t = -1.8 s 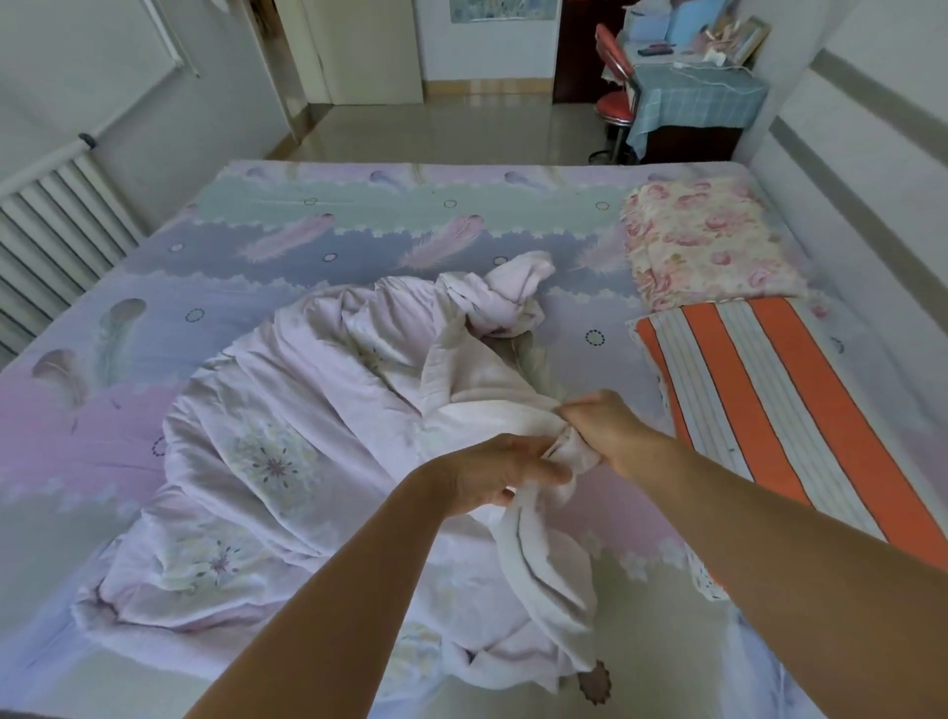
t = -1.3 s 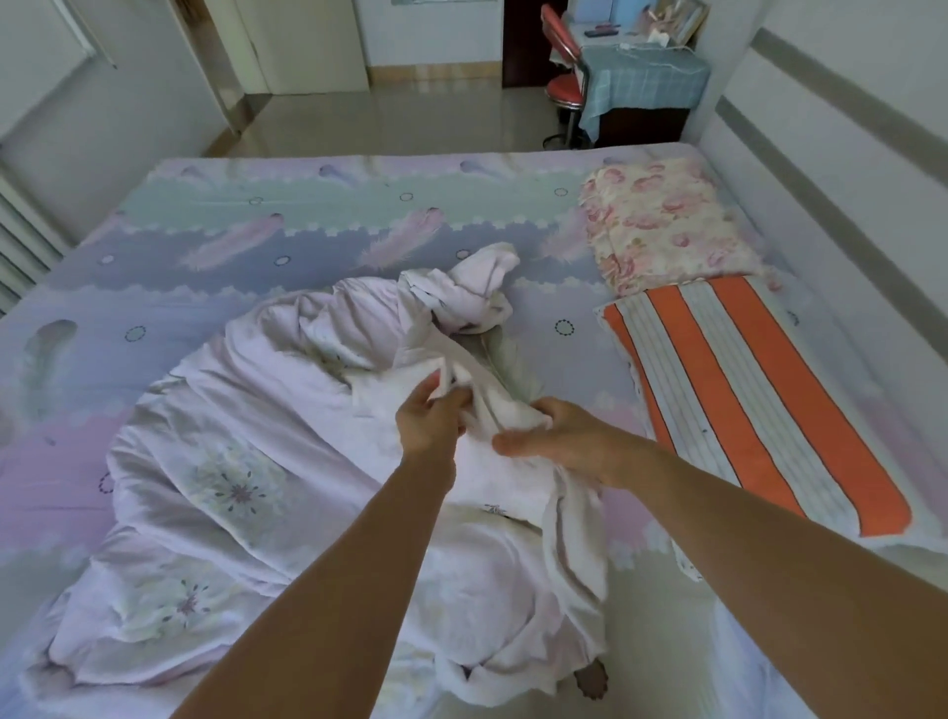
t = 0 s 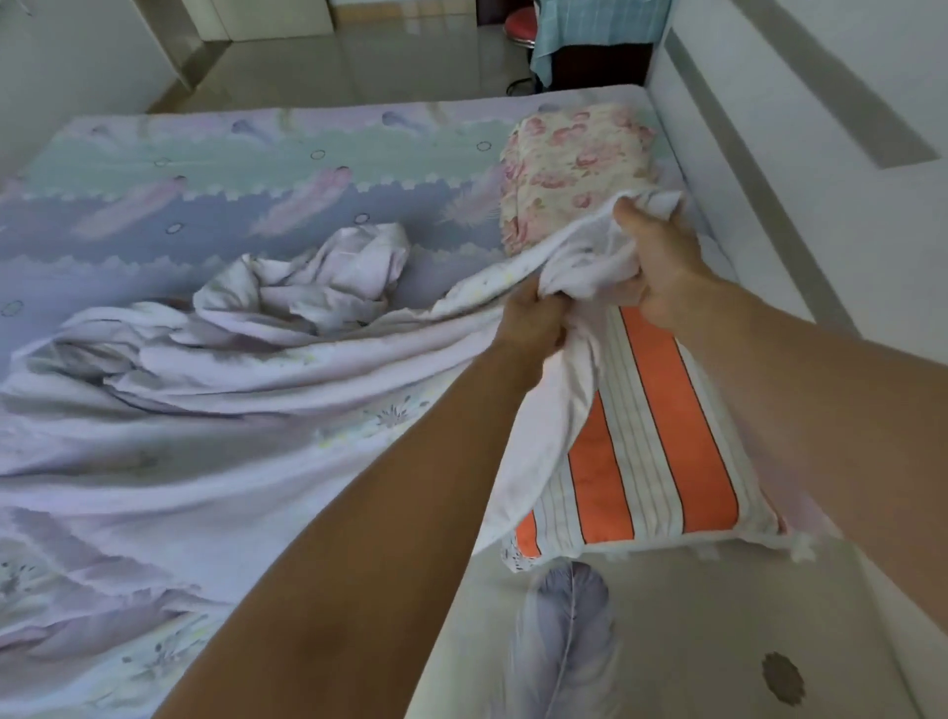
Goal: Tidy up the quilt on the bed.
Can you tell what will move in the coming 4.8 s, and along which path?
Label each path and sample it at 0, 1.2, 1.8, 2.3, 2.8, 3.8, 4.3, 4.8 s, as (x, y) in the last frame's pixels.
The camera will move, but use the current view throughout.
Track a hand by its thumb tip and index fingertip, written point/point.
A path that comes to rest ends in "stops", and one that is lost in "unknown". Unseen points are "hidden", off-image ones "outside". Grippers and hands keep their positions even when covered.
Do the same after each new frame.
pale lilac floral quilt: (281, 430) (220, 456) (180, 478) (198, 472) (202, 474) (147, 493) (80, 506) (81, 489)
left hand: (565, 301)/(575, 282) (265, 613)/(281, 593) (238, 677)/(235, 622) (259, 675)/(263, 634) (333, 647)/(346, 635) (203, 643)/(202, 646) (130, 563)/(131, 569) (39, 545)/(96, 544)
right hand: (614, 201)/(628, 206) (327, 587)/(335, 566) (304, 567)/(311, 553) (401, 527)/(416, 514) (408, 593)/(411, 592) (326, 504)/(349, 512) (148, 603)/(155, 560) (96, 447)/(130, 463)

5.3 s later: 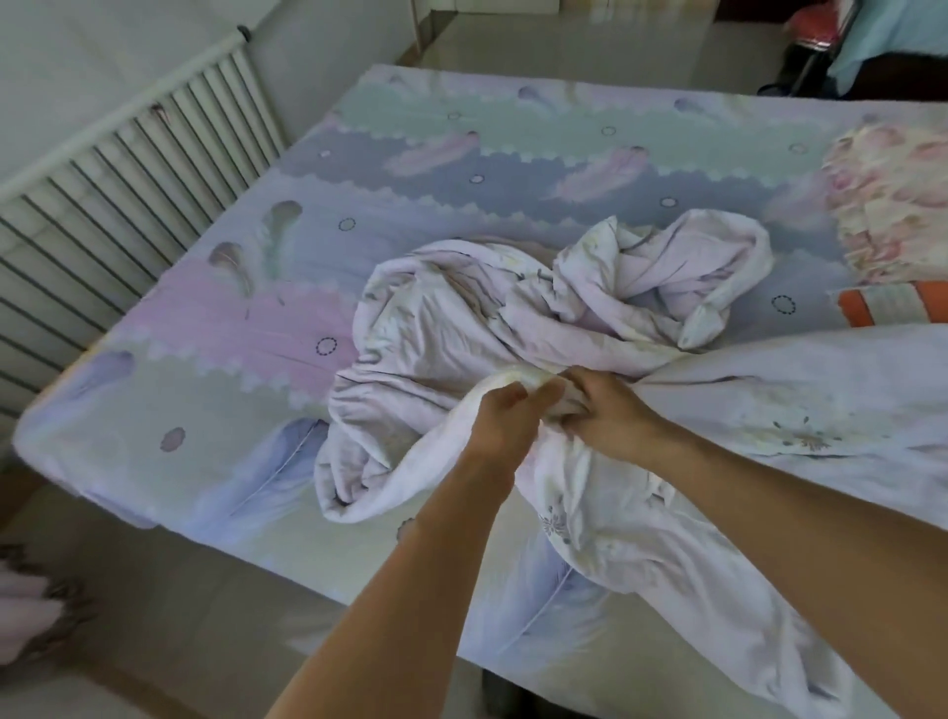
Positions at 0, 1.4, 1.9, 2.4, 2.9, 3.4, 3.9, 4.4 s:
pale lilac floral quilt: (592, 371) (525, 375) (508, 365) (435, 344) (432, 330) (275, 293) (309, 298) (226, 260)
left hand: (555, 389)/(560, 401) (438, 397)/(424, 382) (365, 309)/(377, 312) (330, 260)/(334, 236) (292, 238)/(300, 249) (228, 214)/(229, 196) (217, 226)/(214, 224) (104, 66)/(109, 74)
right hand: (549, 422)/(548, 401) (460, 277)/(464, 280) (500, 242)/(513, 249) (333, 238)/(351, 240) (385, 171)/(392, 172) (266, 199)/(235, 197) (262, 103)/(288, 124) (274, 149)/(314, 177)

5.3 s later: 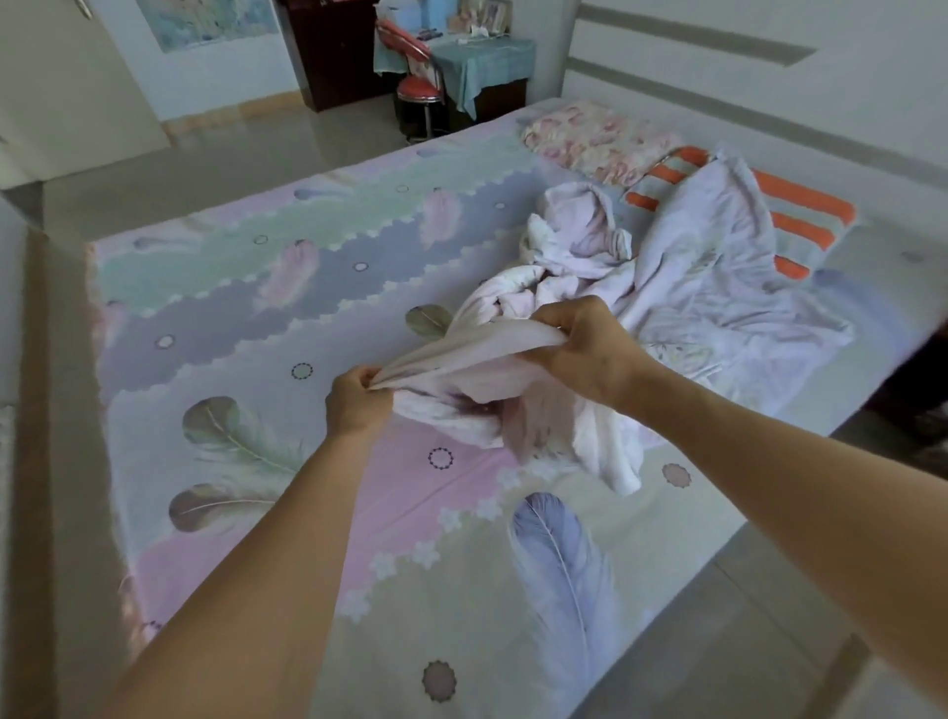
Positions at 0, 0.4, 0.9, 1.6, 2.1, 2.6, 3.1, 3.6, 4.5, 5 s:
pale lilac floral quilt: (630, 304) (585, 354) (553, 481) (355, 448) outside (53, 413) (87, 350) (158, 290) (34, 201) (14, 151)
left hand: (393, 388)/(394, 385) (330, 378)/(329, 393) (349, 511)/(343, 524) (191, 485)/(175, 505) outside outside (14, 427)/(47, 398) (15, 312)/(40, 297) (30, 222)/(56, 231) unknown
right hand: (517, 347)/(533, 360) (549, 380)/(575, 418) (354, 594)/(388, 470) (92, 478)/(96, 476) outside outside/(17, 377) outside outside/(13, 329) (13, 221)/(15, 221) (11, 181)/outside

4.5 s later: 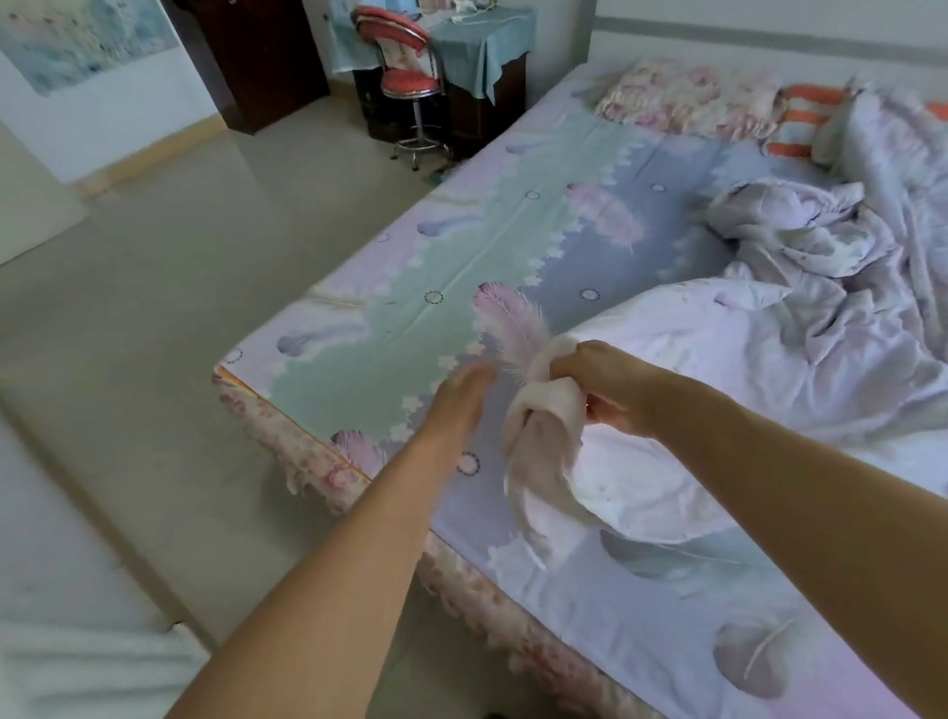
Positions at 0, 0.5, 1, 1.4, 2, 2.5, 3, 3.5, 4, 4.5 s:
pale lilac floral quilt: (792, 334) (667, 259) (623, 205) (467, 199) (406, 164) (354, 137) (286, 149) (163, 150) (136, 124) (204, 105)
right hand: (551, 377)/(536, 376) (463, 314)/(453, 327) (451, 245)/(443, 248) (340, 215)/(346, 243) (303, 232)/(304, 233) (236, 250)/(259, 241) (202, 266)/(201, 260) (89, 271)/(100, 269) (71, 243)/(64, 232) (134, 208)/(163, 211)

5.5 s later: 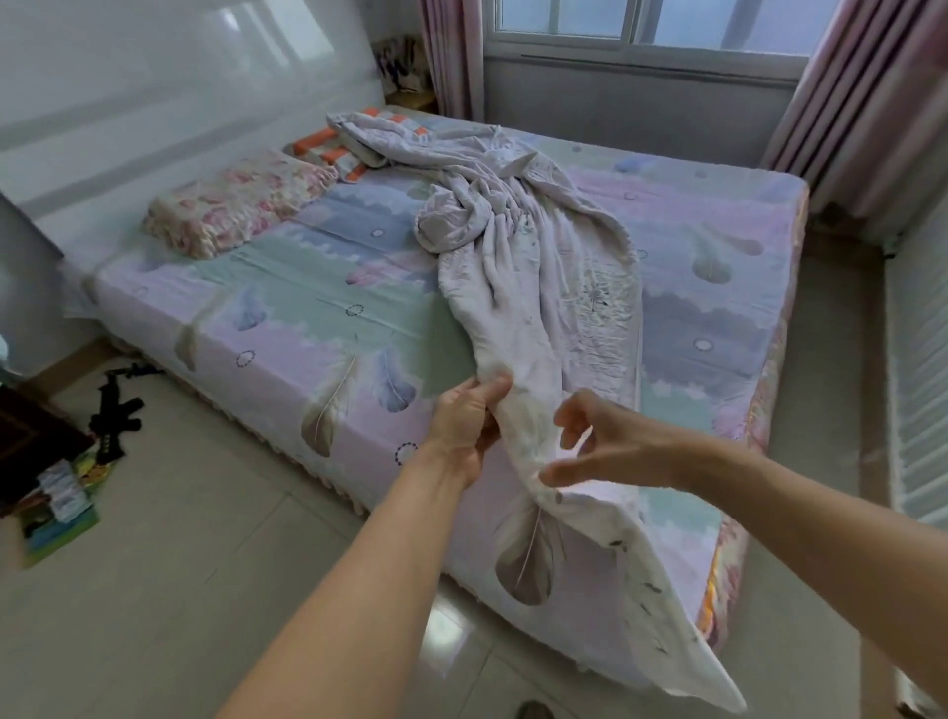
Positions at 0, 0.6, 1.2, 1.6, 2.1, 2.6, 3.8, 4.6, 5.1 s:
pale lilac floral quilt: (533, 282) (493, 238) (430, 206) (348, 205) (337, 205) (282, 202) (226, 152) (145, 149) (147, 153)
left hand: (513, 380)/(522, 377) (483, 334)/(476, 320) (387, 265)/(391, 279) (353, 293)/(344, 302) (286, 260)/(300, 247) (238, 239)/(238, 250) (160, 196)/(165, 172) (105, 168)/(102, 163) (135, 219)/(149, 218)
right hand: (544, 479)/(553, 433) (502, 342)/(503, 350) (514, 322)/(509, 324) (363, 312)/(345, 275) (276, 276)/(290, 290) (234, 262)/(223, 200) (159, 190)/(158, 190) (75, 203)/(117, 160) (71, 144)/(86, 155)

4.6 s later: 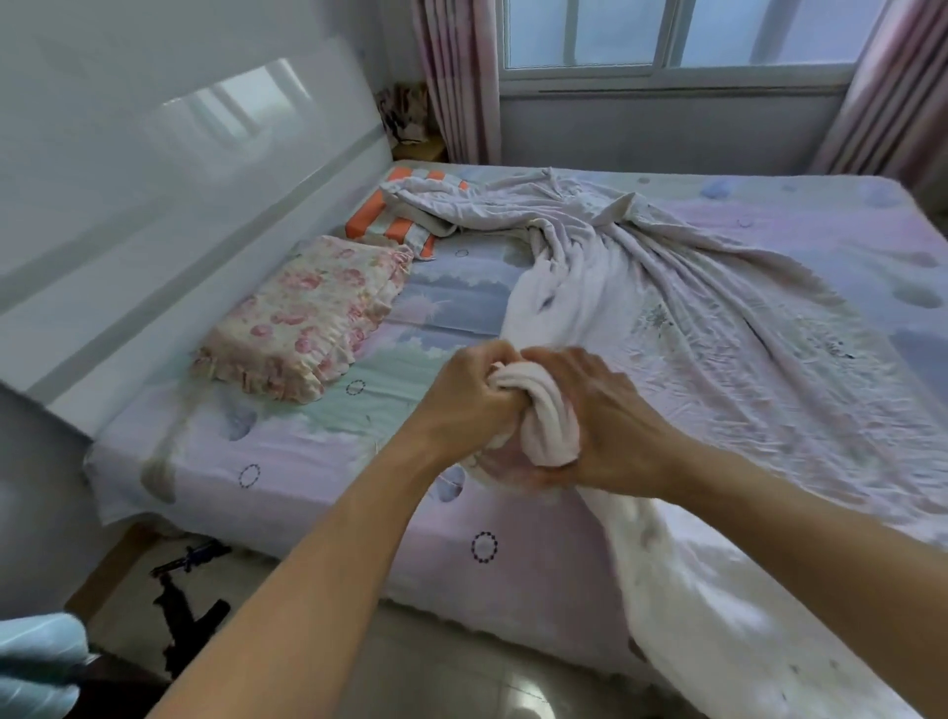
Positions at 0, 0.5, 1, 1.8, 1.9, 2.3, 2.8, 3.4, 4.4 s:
pale lilac floral quilt: (689, 356) (639, 354) (573, 368) (504, 337) (489, 322) (513, 316) (542, 330) (516, 369) (422, 391)
left hand: (518, 387)/(524, 382) (496, 443)/(485, 427) (379, 367)/(380, 375) (338, 381)/(345, 357) (311, 358)/(327, 335) (361, 339)/(395, 357) (432, 428)/(436, 436) (401, 460)/(403, 472) (312, 447)/(308, 432)
right hand: (516, 478)/(519, 364) (486, 366)/(509, 378) (445, 429)/(470, 341) (361, 346)/(349, 324) (340, 328)/(340, 305) (401, 319)/(413, 352) (453, 411)/(466, 422) (434, 407)/(424, 406) (358, 404)/(351, 403)

